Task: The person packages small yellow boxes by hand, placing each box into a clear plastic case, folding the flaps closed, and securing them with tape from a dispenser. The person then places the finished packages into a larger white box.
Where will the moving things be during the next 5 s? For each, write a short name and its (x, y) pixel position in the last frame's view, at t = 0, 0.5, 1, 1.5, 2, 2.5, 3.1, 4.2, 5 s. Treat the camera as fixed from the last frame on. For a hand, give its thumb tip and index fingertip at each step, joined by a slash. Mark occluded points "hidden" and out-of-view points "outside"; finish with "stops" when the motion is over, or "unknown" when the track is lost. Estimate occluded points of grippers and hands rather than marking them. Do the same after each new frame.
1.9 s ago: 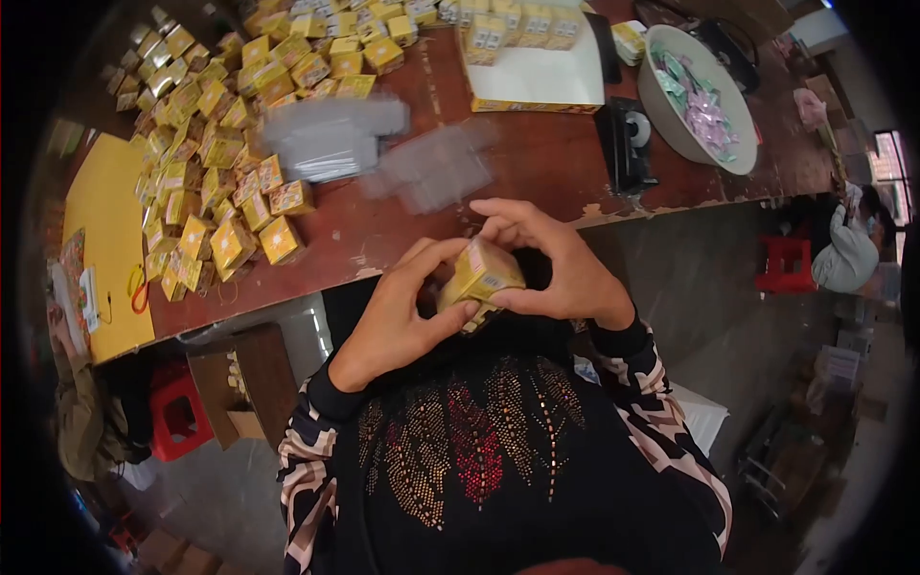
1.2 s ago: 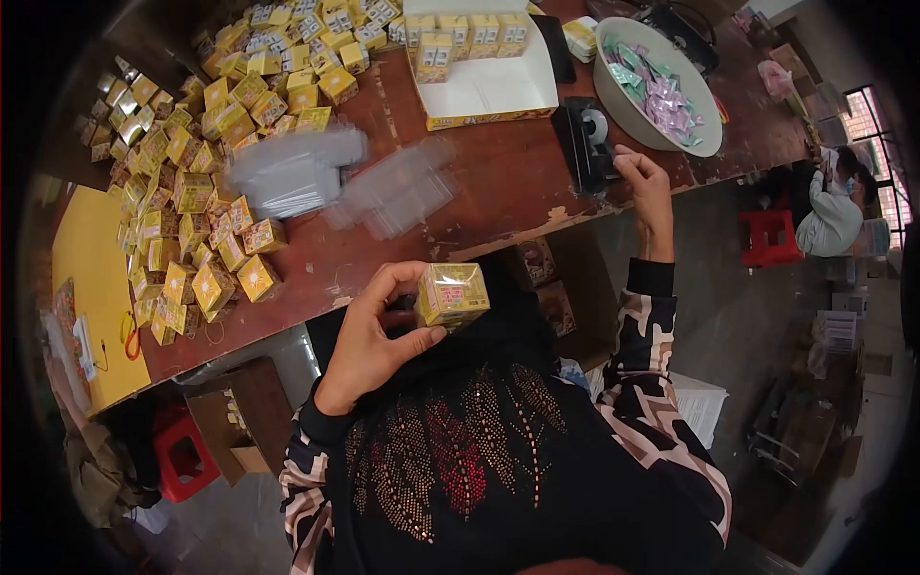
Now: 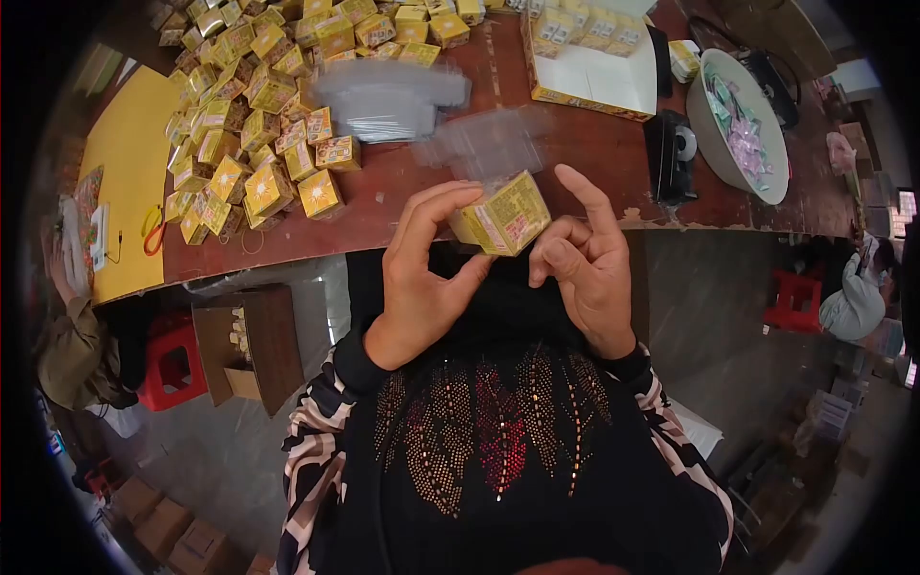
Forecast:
clear case packed with yellow boxes: (500, 217) (507, 225) (526, 229) (587, 208) (679, 61) (580, 38) stops
clear plastic case: hidden hidden hidden hidden hidden hidden (509, 146) (493, 155) (339, 278)
left hand: (486, 252)/(474, 193) (504, 273)/(484, 208) (498, 259)/(532, 232) (524, 220)/(580, 169) (532, 171)/(548, 125) (551, 111)/(553, 67) (498, 158)/(493, 116) (471, 155)/(469, 132) (334, 286)/(334, 252)
right hand: (547, 244)/(559, 172) (533, 233)/(565, 189) (602, 200)/(559, 145) (607, 181)/(565, 154) (692, 84)/(698, 51) (600, 50)/(596, 21) (597, 136)/(597, 102) (542, 159)/(532, 119) (374, 157)/(371, 131)

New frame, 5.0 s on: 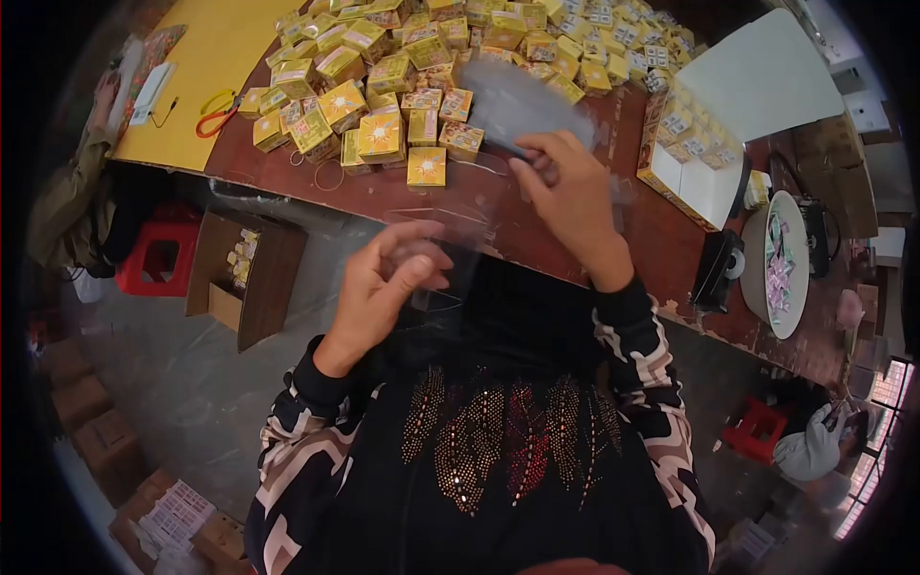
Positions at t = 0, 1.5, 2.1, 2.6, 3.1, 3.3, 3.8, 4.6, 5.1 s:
clear plastic case: (440, 262) (531, 254) (530, 243) (545, 255) (565, 266) (572, 272) (585, 269) (582, 284) (585, 286)
small yellow box: (461, 139) (645, 248) (635, 260) (614, 244) (602, 248) (590, 258) (585, 253) (580, 274) (583, 277)
left hand: (435, 267)/(441, 234) (524, 259)/(521, 218) (539, 279)/(537, 224) (553, 296)/(558, 238) (561, 294)/(554, 237) (565, 299)/(563, 243) (571, 291)/(570, 212) (573, 293)/(572, 223) (576, 301)/(583, 230)
right hand: (516, 167)/(524, 142) (646, 262)/(659, 230) (633, 265)/(659, 240) (631, 273)/(640, 230) (625, 276)/(625, 235) (618, 279)/(613, 242) (606, 270)/(636, 217) (594, 282)/(610, 270) (602, 256)/(604, 257)

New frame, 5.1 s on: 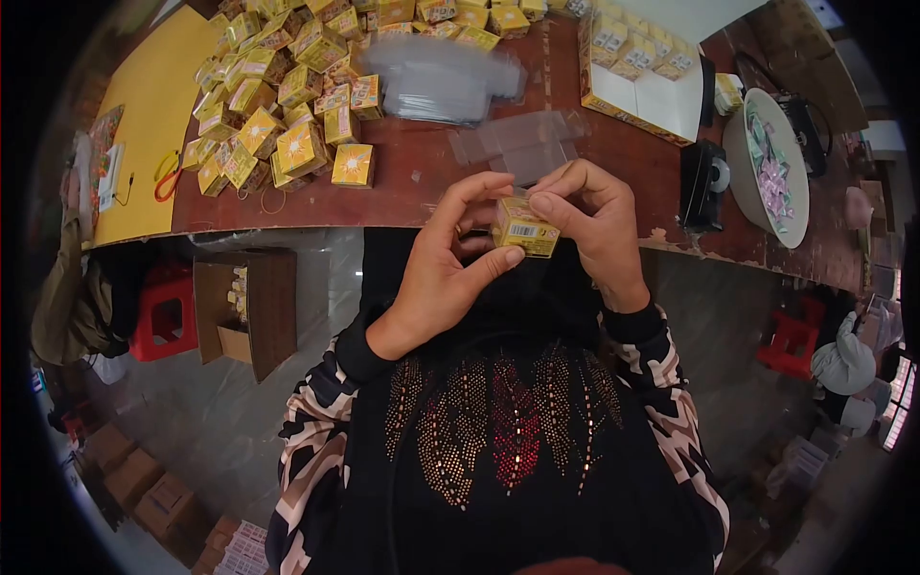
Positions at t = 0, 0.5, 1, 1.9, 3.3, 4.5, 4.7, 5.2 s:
clear plastic case: (525, 237) (522, 244) (543, 259) (466, 188) (546, 241) (544, 217) (545, 211) (596, 288)
small yellow box: (526, 227) (525, 224) (509, 253) (461, 212) (536, 250) (533, 231) (533, 231) (585, 315)
small yellow and white box: hidden hidden hidden (576, 16) (614, 184) (555, 200) (552, 196) (602, 274)
left hand: (520, 256)/(506, 177) (513, 239)/(512, 199) (496, 277)/(533, 212) (464, 237)/(461, 182) (522, 266)/(555, 193) (545, 260)/(533, 190) (540, 259)/(527, 182) (598, 324)/(614, 224)
right hand: (535, 200)/(541, 200) (542, 244)/(540, 197) (571, 217)/(556, 174) (602, 35)/outside (608, 221)/(633, 165) (593, 201)/(609, 163) (613, 199)/(642, 134) (601, 281)/(618, 224)

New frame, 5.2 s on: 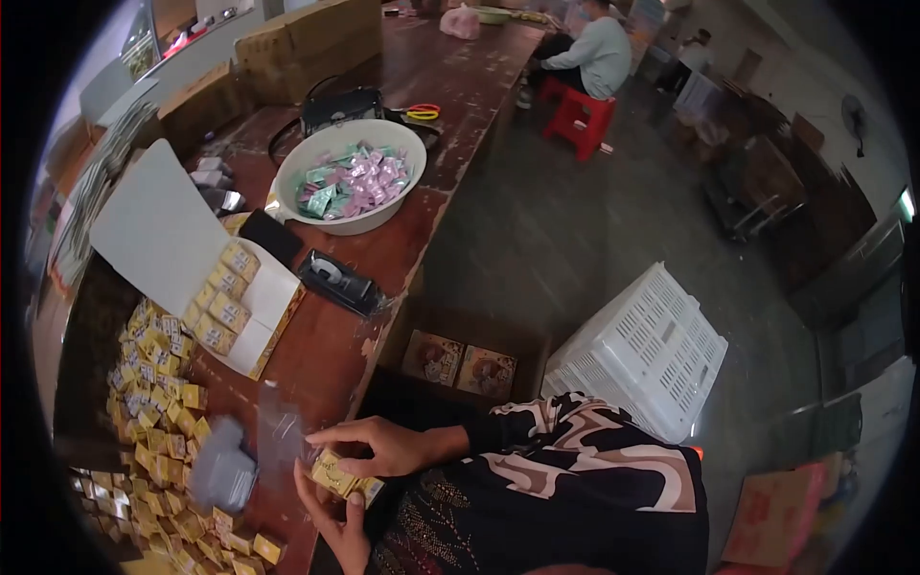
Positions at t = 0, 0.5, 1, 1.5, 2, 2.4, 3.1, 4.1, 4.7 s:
clear plastic case: (345, 477) (379, 485) (380, 493) (366, 503) (369, 504) (371, 500) (330, 486) (294, 465) (297, 468)
small yellow box: (364, 490) (386, 495) hidden hidden hidden hidden (345, 498) (310, 476) (316, 473)
small yellow and white box: (335, 470) (373, 481) (382, 496) (367, 503) (369, 505) (372, 501) (321, 480) (290, 464) (296, 466)
left hand: (362, 494)/(297, 456) (373, 493)/(349, 469) (366, 500)/(356, 490) (349, 497)/(346, 490) (352, 502)/(349, 493) (379, 516)/(362, 495) (336, 501)/(321, 490) (314, 485)/(296, 479) (315, 490)/(303, 487)
right hand: (346, 466)/(311, 435) (373, 477)/(356, 468) (367, 490)/(368, 480) (352, 486)/(354, 478) (365, 489)/(364, 482) (378, 487)/(367, 485) (356, 275)/(359, 278) (326, 406)/(309, 378) (318, 462)/(298, 429)

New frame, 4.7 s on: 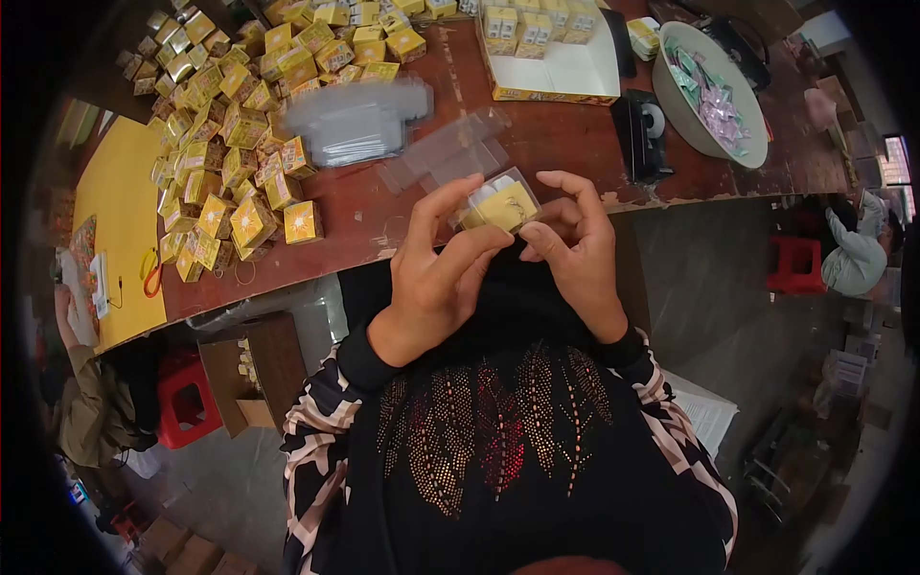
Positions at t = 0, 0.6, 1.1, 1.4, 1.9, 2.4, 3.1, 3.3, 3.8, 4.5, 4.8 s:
clear plastic case: (499, 208) (503, 228) (524, 250) (521, 247) (511, 232) (510, 209) (501, 213) (512, 222) (522, 226) (597, 40) (565, 34)
small yellow box: (521, 237) (523, 239) (528, 245) (525, 243) (514, 219) (512, 203) (508, 209) (516, 212) (539, 251) (587, 43) (563, 44)
small yellow and white box: (500, 206) (487, 219) (509, 265) (507, 263) (504, 258) (498, 228) (478, 223) (496, 244) (509, 205) (607, 39) (567, 27)
left hand: (488, 245)/(495, 233) (490, 245)/(466, 174) (508, 290)/(523, 221) (506, 287)/(518, 216) (503, 274)/(504, 200) (504, 254)/(486, 186) (487, 248)/(476, 188) (504, 265)/(490, 200) (494, 248)/(530, 237) (505, 168)/(528, 112) (503, 145)/(510, 93)
right hand: (523, 228)/(538, 184) (523, 264)/(521, 176) (688, 144)/(684, 147) (666, 157)/(661, 167) (667, 180)/(660, 181) (672, 183)/(670, 182) (529, 232)/(544, 178) (536, 221)/(561, 181) (596, 181)/(539, 157) (614, 57)/(616, 28) (580, 45)/(572, 15)

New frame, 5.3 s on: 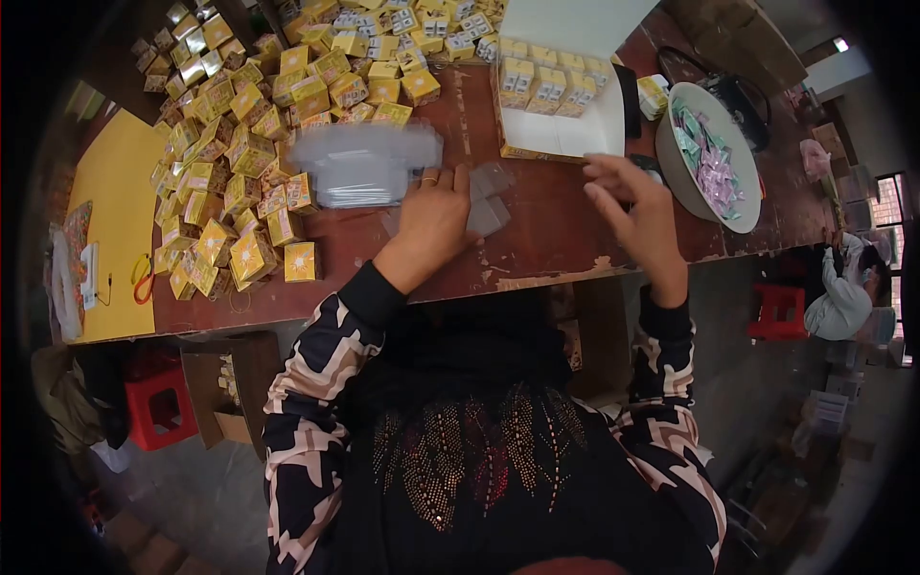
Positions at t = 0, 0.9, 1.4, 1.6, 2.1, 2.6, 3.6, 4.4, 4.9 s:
clear plastic case: (482, 201) (500, 221) (488, 290) (459, 300) (209, 352) (249, 338) (396, 288) (423, 288) (449, 314)
small yellow box: (300, 262) (300, 262) (300, 262) (300, 262) (300, 262) (392, 248) (504, 206) (432, 268) (451, 296)
left hand: (472, 235)/(464, 174) (481, 222)/(479, 191) (478, 292)/(484, 229) (451, 317)/(443, 257) (200, 367)/(200, 332) (213, 342)/(240, 303) (398, 324)/(377, 262) (427, 325)/(396, 248) (441, 325)/(436, 276)
right hand: (591, 191)/(593, 160) (539, 234)/(536, 206) (525, 304)/(495, 257) (497, 334)/(462, 285) (317, 278)/(306, 239) (404, 263)/(370, 208) (507, 239)/(518, 193) (449, 294)/(443, 239) (449, 302)/(441, 259)

